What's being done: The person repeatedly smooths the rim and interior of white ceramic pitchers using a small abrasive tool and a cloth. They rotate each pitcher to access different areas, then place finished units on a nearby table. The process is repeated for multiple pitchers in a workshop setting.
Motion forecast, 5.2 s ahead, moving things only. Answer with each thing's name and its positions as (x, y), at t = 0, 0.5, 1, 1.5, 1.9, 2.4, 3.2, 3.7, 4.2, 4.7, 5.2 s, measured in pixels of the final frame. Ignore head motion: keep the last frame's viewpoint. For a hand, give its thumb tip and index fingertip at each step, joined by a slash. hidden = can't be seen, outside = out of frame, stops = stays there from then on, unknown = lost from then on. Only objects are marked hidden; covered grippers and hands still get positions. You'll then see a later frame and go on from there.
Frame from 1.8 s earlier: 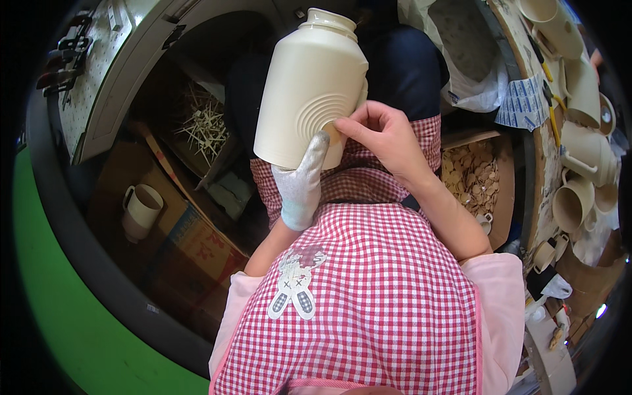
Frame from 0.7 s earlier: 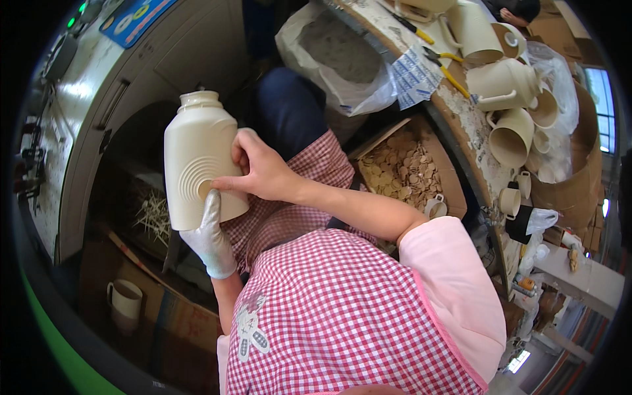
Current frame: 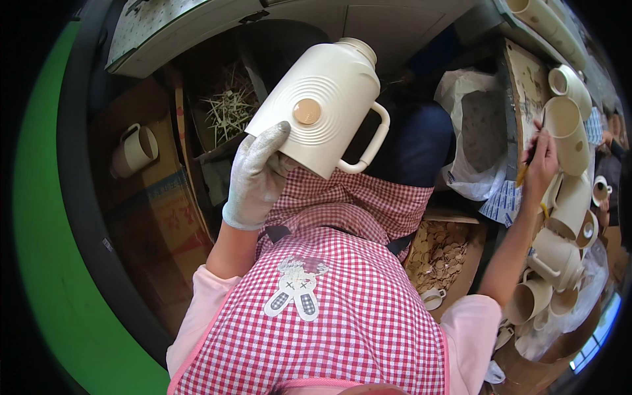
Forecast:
cream pitcher with handle: (318, 107) (330, 105) (332, 107) (310, 93) (361, 122) (348, 102) hidden outside hidden hidden hidden
cream pitcher with handle: (134, 151) (134, 151) (134, 151) (134, 151) (134, 151) (134, 151) (134, 151) (134, 151) (134, 151) (134, 154) (326, 168)
yellow and black trimming knife: (526, 161) (502, 172) (467, 187) (416, 206) (438, 176) (422, 149) (407, 144) (405, 144) (425, 155) (386, 166) (383, 192)
round tan disc: (307, 112) (336, 114) (351, 116) (340, 99) (328, 146) (323, 133) hidden hidden hidden hidden hidden
cream plastic sprue stick: hidden hidden hidden hidden hidden hidden hidden hidden hidden (135, 159) (411, 116)
left hand: (281, 123)/(296, 110) (309, 126)/(324, 111) (335, 133)/(342, 127) (334, 122)/(337, 123) (321, 149)/(323, 120) (228, 97)/(232, 83) unknown
right hand: (540, 131)/(532, 120) (356, 148)/(342, 113) (381, 161)/(357, 119) (362, 145)/(347, 106) (463, 111)/(438, 93) (456, 74)/(420, 72) (415, 104)/(398, 106) (409, 108)/(394, 109) (440, 123)/(427, 118) (388, 136)/(378, 129) (390, 132)/(378, 121)

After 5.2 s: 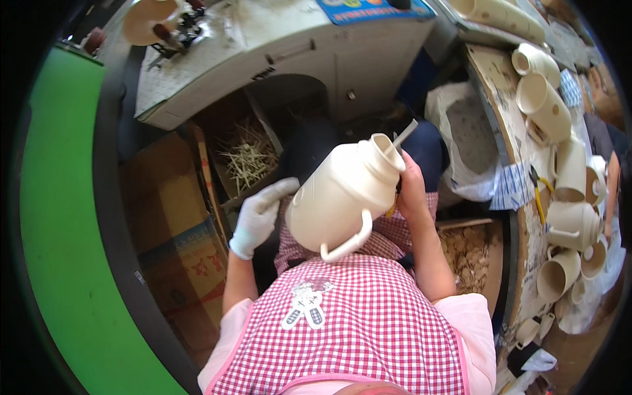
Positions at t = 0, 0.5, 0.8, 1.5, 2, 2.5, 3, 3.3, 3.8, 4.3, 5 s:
cream pitcher with handle: (341, 197) (331, 198) (291, 188) (274, 194) (277, 206) (242, 170) (189, 137) (264, 147) (274, 133) (305, 151) (318, 134)
yellow and black trimming knife: (393, 205) (385, 208) (396, 201) (330, 183) (362, 230) (341, 159) (519, 130) (526, 142) stops
cream plastic sprue stick: (403, 135) (332, 175) (258, 208) (339, 216) (329, 243) hidden hidden hidden hidden hidden hidden
left hand: (284, 195)/(291, 174) (338, 204)/(327, 167) (298, 215)/(286, 188) (328, 218)/(323, 205) (324, 232)/(316, 222) (255, 184)/(242, 165) (164, 152)/(136, 150) (220, 147)/(188, 129) (279, 151)/(234, 112) (327, 183)/(306, 129) (267, 158)/(250, 149)
right hand: (389, 153)/(377, 147) (382, 195)/(377, 186) (402, 189)/(383, 190) (329, 191)/(342, 192) (337, 220)/(360, 240) (366, 173)/(365, 176) (505, 134)/(508, 130) (461, 149)/(461, 143) (441, 119)/(446, 114) (322, 185)/(305, 168) (376, 79)/(372, 92)

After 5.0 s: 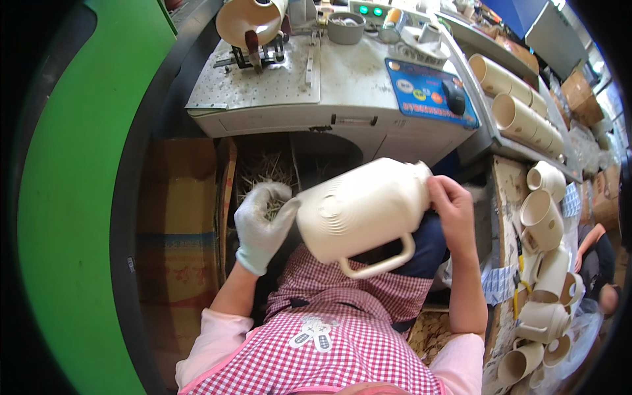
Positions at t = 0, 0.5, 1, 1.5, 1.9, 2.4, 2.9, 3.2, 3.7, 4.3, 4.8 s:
cream pitcher with handle: (251, 20) (251, 20) (411, 12) (522, 105) (513, 114) hidden hidden hidden hidden hidden hidden
cream pitcher with handle: (363, 210) (322, 197) (342, 237) (345, 235) (349, 234) (350, 226) (368, 225) (379, 235) (378, 229) stops
round tan disc: hidden hidden hidden hidden hidden hidden hidden (430, 324) (382, 262) (376, 257) (374, 257)
left hand: (307, 212)/(292, 197) (287, 220)/(300, 205) (296, 240)/(308, 226) (298, 230)/(310, 217) (298, 228)/(311, 218) (309, 227)/(311, 217) (341, 244)/(344, 229) (350, 236)/(360, 230) (362, 260)/(368, 248) stops
right hand: (423, 180)/(415, 188) (302, 41)/(318, 41) (449, 21)/(444, 22) (540, 113)/(540, 124) (530, 115)/(535, 113) (506, 128)/(507, 130) (427, 327)/(434, 325) (425, 324)/(431, 323) (388, 262)/(388, 254) (383, 259)/(381, 259) (381, 258)/(378, 264)

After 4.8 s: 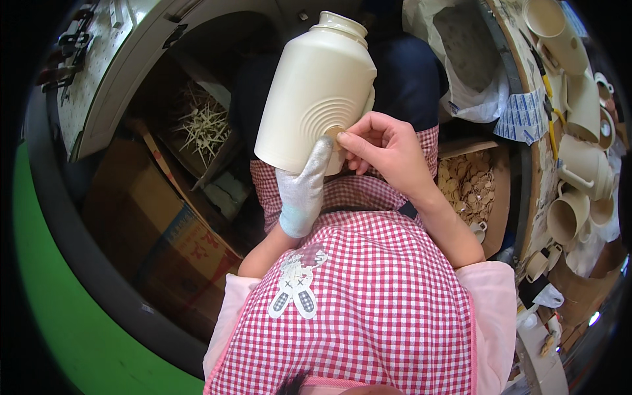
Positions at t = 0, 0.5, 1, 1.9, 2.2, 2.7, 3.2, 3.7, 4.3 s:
cream pitcher with handle: (316, 96) (309, 97) (303, 99) (293, 92) (298, 85) (298, 86) (292, 95) (320, 100) (311, 91)
yellow and black trimming knife: (541, 69) (541, 69) (541, 69) (543, 55) (351, 123) (335, 137) (362, 110) (354, 150) hidden
round tan disc: (335, 136) (321, 135) (302, 137) (271, 122) (287, 119) (287, 120) (270, 108) (326, 111) (343, 97)
left hand: (325, 143)/(319, 124) (313, 138)/(305, 116) (314, 143)/(296, 115) (254, 134)/(261, 115) (281, 130)/(279, 109) (278, 133)/(278, 112) (281, 105)/(271, 91) (320, 136)/(314, 109) (347, 116)/(344, 109)
right hand: (345, 135)/(347, 142) (328, 125)/(357, 122) (314, 139)/(350, 116) (533, 57)/(537, 54) (368, 137)/(345, 100) (343, 155)/(323, 113) (362, 119)/(344, 80) (358, 150)/(334, 118) (370, 139)/(342, 103)

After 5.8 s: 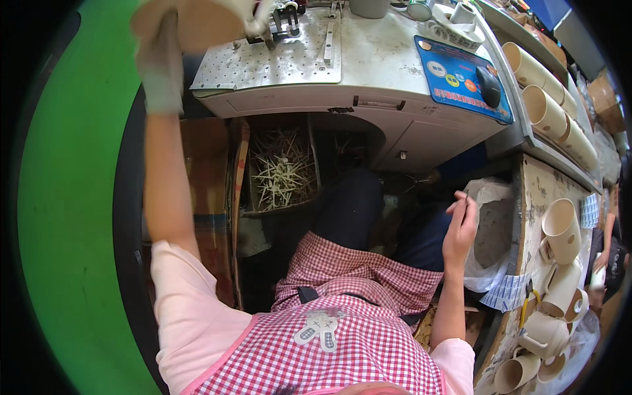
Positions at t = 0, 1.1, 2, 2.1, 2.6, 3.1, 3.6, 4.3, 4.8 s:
cream pitcher with handle: (197, 20) hidden outside stops
cream pitcher with handle: hidden (157, 219) (368, 259) (365, 257) (321, 255) (324, 254) (304, 236) (307, 217) (259, 167)
yellow and black trimming knife: hidden hidden (453, 276) (443, 278) (397, 289) (390, 261) (375, 280) (362, 300) (547, 280)
cream plastic sprue stick: hidden hidden (444, 239) (425, 237) (300, 273) (334, 288) (357, 307) (331, 291) hidden
left hand: (180, 28)/(177, 19) (178, 208)/(160, 202) (330, 229)/(326, 195) (364, 262)/(368, 208) (345, 281)/(329, 257) (345, 294)/(346, 266) (359, 289)/(358, 280) (341, 264)/(332, 263) (261, 154)/(221, 133)
right hand: (459, 199)/(456, 191) (454, 221)/(452, 215) (418, 258)/(433, 225) (403, 262)/(423, 226) (396, 287)/(393, 277) (384, 264)/(395, 257) (376, 278)/(383, 300) (346, 277)/(348, 299) (544, 276)/(546, 277)

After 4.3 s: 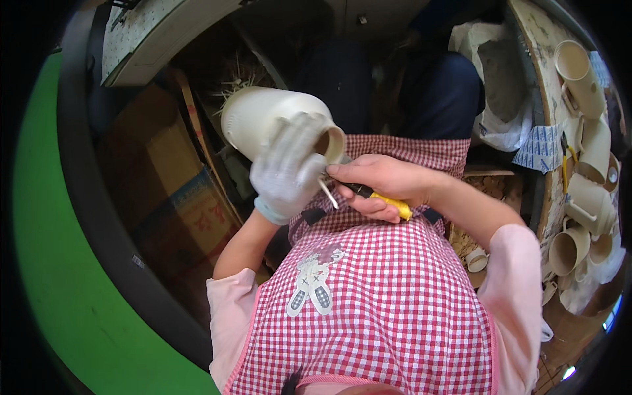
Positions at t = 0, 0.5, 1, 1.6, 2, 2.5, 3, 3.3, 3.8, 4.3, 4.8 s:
cream pitcher with handle: (276, 123) (173, 99) (212, 92) (312, 78) (361, 101) (393, 145) (397, 145) (399, 146) (441, 103) (417, 104) (394, 112)
yellow and black trimming knife: (367, 194) (583, 137) (573, 138) (573, 138) (573, 138) (573, 138) (573, 138) hidden hidden hidden hidden
translucent sealing ring: hidden hidden hidden hidden (506, 86) (391, 145) hidden hidden hidden hidden hidden
left hand: (328, 156)/(313, 160) (170, 84)/(121, 96) (162, 82)/(117, 83) (343, 136)/(280, 33) (378, 141)/(355, 50) (406, 177)/(414, 107) (405, 183)/(416, 116) (410, 174)/(426, 101) (361, 88)/(390, 88) (369, 127)/(390, 99) (356, 135)/(375, 112)
right hand: (341, 170)/(355, 197) (575, 132)/(576, 133) (500, 99)/(499, 95) (494, 93)/(495, 93) (496, 88)/(500, 94) (411, 179)/(397, 156) (401, 171)/(389, 155) (406, 193)/(412, 169) (527, 81)/(512, 84) outside unknown

